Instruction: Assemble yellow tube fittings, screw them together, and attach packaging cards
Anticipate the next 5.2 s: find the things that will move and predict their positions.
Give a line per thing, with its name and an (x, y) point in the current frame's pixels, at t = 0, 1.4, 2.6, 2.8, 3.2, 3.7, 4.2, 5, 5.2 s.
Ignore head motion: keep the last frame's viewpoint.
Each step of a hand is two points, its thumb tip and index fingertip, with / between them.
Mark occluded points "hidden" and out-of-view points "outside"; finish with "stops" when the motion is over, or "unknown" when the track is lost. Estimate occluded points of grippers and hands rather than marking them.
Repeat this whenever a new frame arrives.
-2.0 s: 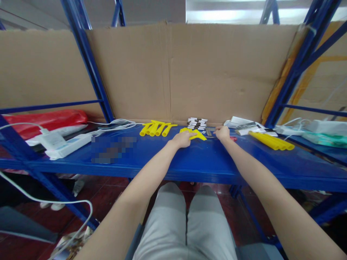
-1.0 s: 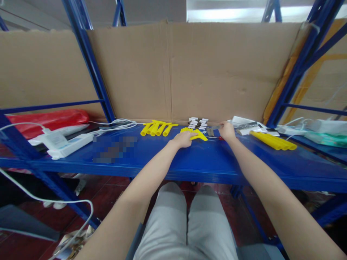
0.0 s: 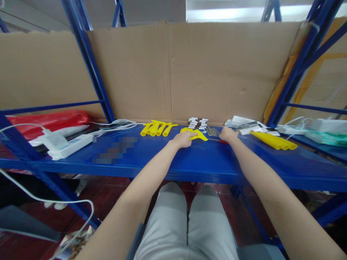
yellow T-shaped tube handle: (194, 135) (188, 136) stops
right hand: (220, 134)/(220, 132) (201, 135)/(207, 136) (203, 139)/(205, 138) (203, 139)/(205, 138) (202, 138)/(205, 137) (201, 138)/(205, 137) (202, 138)/(205, 139) (201, 136)/(205, 138) (200, 136)/(204, 138)

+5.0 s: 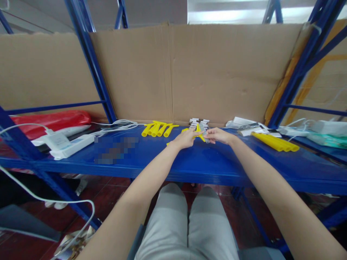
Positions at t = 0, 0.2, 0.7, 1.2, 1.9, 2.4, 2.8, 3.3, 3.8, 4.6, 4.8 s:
yellow T-shaped tube handle: (187, 137) (187, 137) (187, 137) (189, 141) (185, 137) (179, 138) stops
left hand: (193, 138)/(204, 132) (194, 137)/(203, 133) (193, 137)/(202, 133) (196, 141)/(205, 138) (192, 137)/(201, 130) (185, 137)/(192, 128) (186, 137)/(192, 129) stops
right hand: (202, 137)/(206, 139) (201, 137)/(206, 139) (200, 136)/(205, 139) (201, 135)/(207, 136) (207, 132)/(207, 134) (209, 136)/(205, 137) (208, 138)/(205, 139) (208, 139)/(204, 139) (218, 134)/(214, 133) (217, 135)/(213, 136) (218, 136)/(213, 136)

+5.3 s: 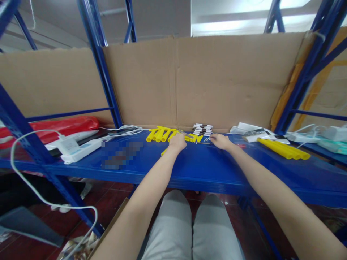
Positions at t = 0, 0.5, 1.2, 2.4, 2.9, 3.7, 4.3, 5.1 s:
yellow T-shaped tube handle: (175, 143) (177, 144) (177, 145) (184, 145) (185, 146) stops
small yellow cover plate: (196, 139) (196, 139) (193, 138) (204, 126) (208, 127) (208, 128) (206, 134) (204, 137)
left hand: (182, 141)/(186, 134) (183, 141)/(184, 136) (184, 141)/(184, 137) (191, 145)/(198, 138) (193, 146)/(201, 139) stops
right hand: (211, 138)/(208, 138) (197, 139)/(197, 139) (195, 139)/(195, 135) (207, 130)/(206, 127) (209, 127)/(209, 126) (208, 129)/(209, 127) (206, 134)/(206, 130) (201, 136)/(204, 134)

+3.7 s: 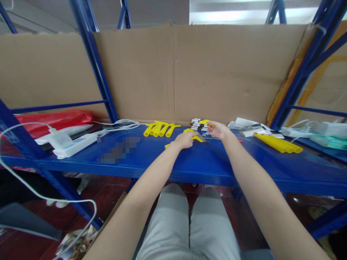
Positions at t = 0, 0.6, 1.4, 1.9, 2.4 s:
small yellow cover plate: (206, 122) (204, 128) (202, 131) (201, 134) (199, 134)
right hand: (206, 123)/(207, 121) (204, 129)/(204, 124) (199, 130)/(202, 128) (200, 132)/(201, 132) (197, 132)/(196, 131)

